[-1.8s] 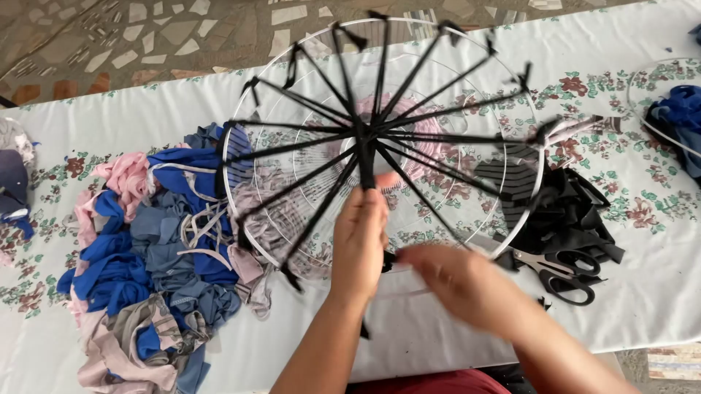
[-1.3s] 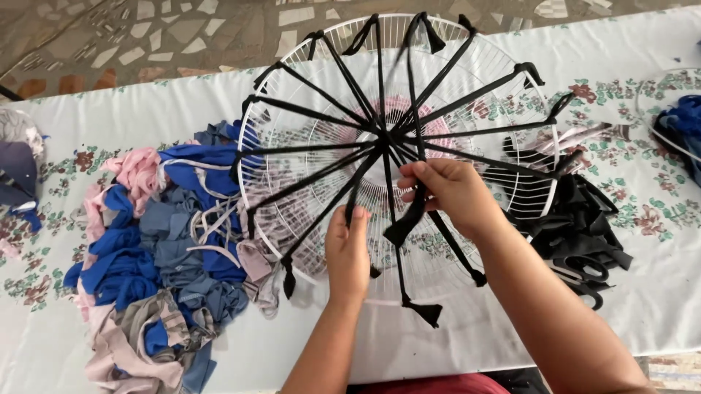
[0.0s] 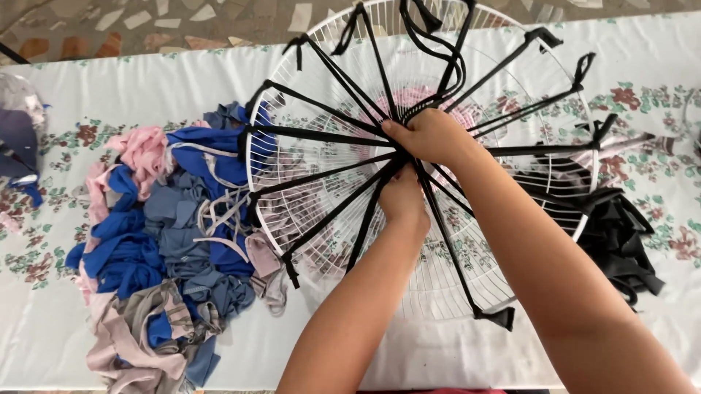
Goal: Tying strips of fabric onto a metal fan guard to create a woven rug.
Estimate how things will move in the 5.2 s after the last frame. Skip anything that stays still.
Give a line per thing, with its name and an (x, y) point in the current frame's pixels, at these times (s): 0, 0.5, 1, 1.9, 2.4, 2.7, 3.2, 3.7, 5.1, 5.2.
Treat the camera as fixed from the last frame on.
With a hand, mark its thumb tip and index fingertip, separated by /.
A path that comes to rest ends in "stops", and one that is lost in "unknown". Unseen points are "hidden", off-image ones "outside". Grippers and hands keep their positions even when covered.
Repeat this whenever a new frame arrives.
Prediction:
white wire fan guard with black fabric spokes: (418, 156) (424, 168) (418, 174) (425, 129) (424, 121) (421, 121) (438, 156) (442, 168) stops
long black fabric strip: (433, 96) (428, 131) (417, 164) (441, 120) (440, 114) (444, 112) (450, 149) (443, 167) (415, 151) (419, 145)
left hand: (405, 163)/(414, 163) (418, 260)/(412, 259) (441, 319)/(438, 313) (456, 283)/(472, 263) (432, 241)/(429, 210) (433, 201)/(433, 174) (406, 322)/(405, 308) (425, 310)/(430, 299) (398, 289)/(403, 255) (401, 291)/(404, 269)
right hand: (386, 127)/(416, 151) (418, 206)/(415, 207) (436, 271)/(413, 285) (478, 269)/(467, 286) (458, 253)/(459, 236) (470, 234)/(474, 218) (444, 312)/(439, 296) (444, 314)/(421, 313) (428, 249)/(402, 229) (413, 241)/(393, 249)

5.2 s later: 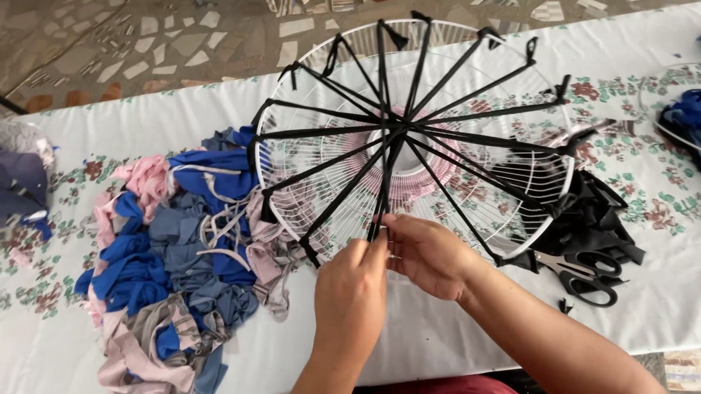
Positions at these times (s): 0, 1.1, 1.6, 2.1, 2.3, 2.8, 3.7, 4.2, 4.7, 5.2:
long black fabric strip: (388, 131) (396, 141) (389, 150) (391, 144) (401, 141) (434, 138) (436, 136) (420, 137) (399, 145) (397, 138)
left hand: (385, 264)/(385, 244) (410, 294)/(404, 283) (401, 291)/(401, 289) (390, 289)/(387, 287) (364, 280)/(365, 275) (451, 283)/(441, 273) (442, 279)/(442, 275) (391, 276)/(390, 260) (423, 277)/(417, 270) (433, 286)/(419, 281)
right hand: (393, 219)/(375, 229) (431, 279)/(442, 216) (431, 293)/(413, 285) (418, 287)/(412, 281) (463, 259)/(443, 246) (466, 267)/(446, 253) (462, 281)/(453, 269) (474, 247)/(464, 236) (443, 278)/(432, 268) (444, 281)/(439, 271)

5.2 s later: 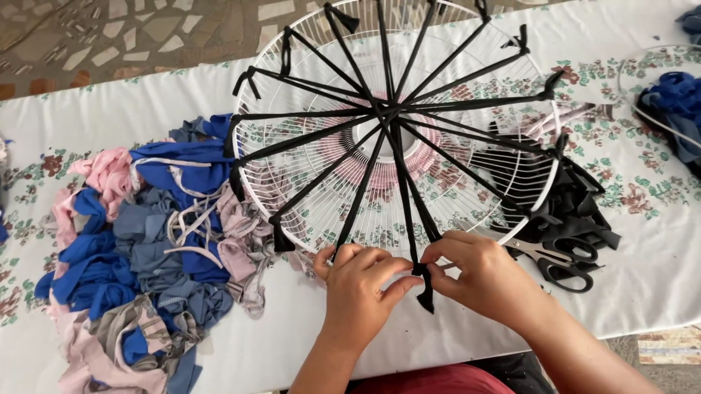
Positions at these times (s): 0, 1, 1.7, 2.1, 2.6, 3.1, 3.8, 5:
white wire fan guard with black fabric spokes: (394, 129) (402, 135) (405, 137) (405, 135) (404, 138) (404, 141) (409, 142) (386, 120)
long black fabric strip: (386, 126) (386, 130) (381, 133) (383, 131) (384, 130) (386, 131) (395, 144) (374, 134)
black fabric strip with flared end: (395, 131) (399, 138) (398, 137) (399, 135) (401, 137) (402, 141) (407, 144) (381, 128)
left hand: (423, 280)/(409, 275) (409, 288)/(402, 287) (394, 280)/(372, 268) (395, 276)/(370, 271) (395, 291)/(403, 285) (406, 311)/(424, 311) (395, 296)/(404, 280) (382, 254)/(395, 238)
right hand: (434, 275)/(429, 265) (424, 277)/(416, 266) (421, 278)/(419, 277) (414, 278)/(407, 264) (419, 269)/(411, 262) (404, 260)/(430, 258) (433, 289)/(411, 281) (424, 264)/(400, 262)

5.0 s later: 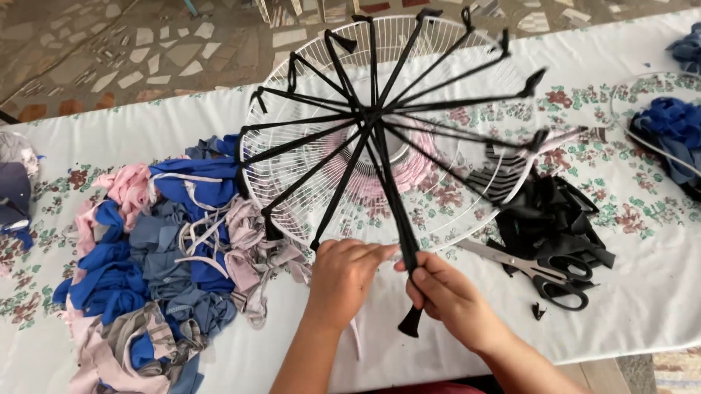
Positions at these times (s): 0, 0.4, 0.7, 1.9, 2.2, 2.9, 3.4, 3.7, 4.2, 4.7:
white wire fan guard with black fabric spokes: (386, 135) (381, 140) (381, 135) (384, 142) (380, 141) (383, 144) (385, 143) (381, 151) stops
left hand: (382, 261)/(394, 246) (392, 256)/(395, 267) (381, 245)/(392, 257) (371, 267)/(371, 251) (363, 260)/(368, 249) (391, 273)/(389, 276) (381, 266)/(379, 263) (411, 289)/(422, 289) (412, 288)/(415, 311) (387, 290)/(400, 295)
right hand: (422, 272)/(399, 269) (404, 279)/(389, 281) (408, 286)/(400, 266) (406, 276)/(390, 290) (443, 268)/(425, 280) (399, 291)/(394, 299) (422, 289)/(412, 290) (440, 256)/(420, 265) (423, 265)/(406, 271) (412, 286)/(423, 315)

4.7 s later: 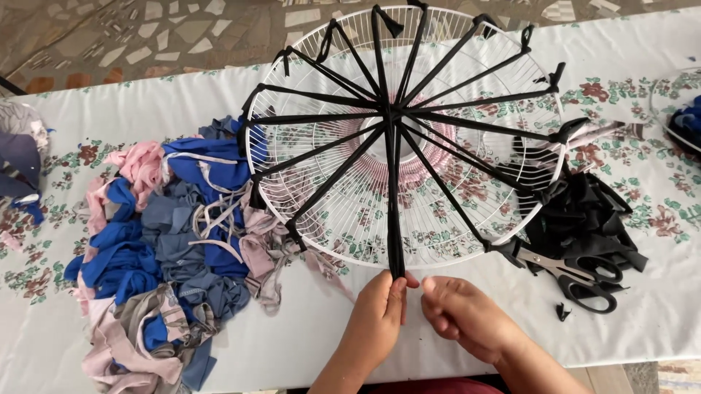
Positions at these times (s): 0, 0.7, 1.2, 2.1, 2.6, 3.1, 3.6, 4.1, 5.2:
long black fabric strip: (391, 140) (399, 145) (405, 160) (401, 145) (398, 137) stops
black fabric strip with flared end: (396, 137) (403, 142) (407, 155) (403, 140) (400, 134) stops
left hand: (403, 284)/(415, 289) (428, 319)/(419, 323) (404, 96)/(386, 89) (413, 268)/(417, 248) (405, 262)/(416, 255) (409, 270)/(415, 262) (419, 262)/(416, 261) (412, 275)/(417, 260) (416, 267)/(418, 260)
right hand: (428, 280)/(439, 311) (417, 277)/(410, 304) (420, 276)/(414, 307) (439, 272)/(420, 274) (423, 280)/(420, 278) (420, 275)/(418, 280) (424, 274)/(429, 281) (418, 283)/(425, 292) (426, 283)/(430, 287)

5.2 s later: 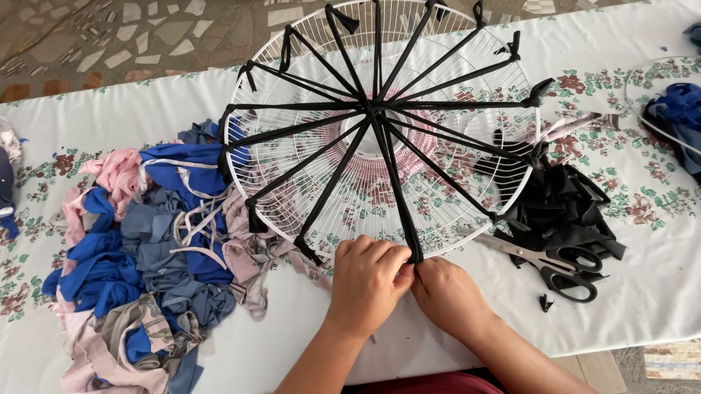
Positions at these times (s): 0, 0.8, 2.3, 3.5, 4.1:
long black fabric strip: (381, 134) (379, 133) (376, 126) (375, 130) (366, 128)
left hand: (407, 262)/(408, 255) (403, 261)/(407, 253) (406, 250)/(414, 241) (400, 260)/(399, 253) (373, 242)/(380, 247)
right hand: (417, 278)/(422, 282) (419, 281)/(418, 283) (414, 251)/(416, 275) (407, 293)/(413, 272) (393, 241)/(373, 246)

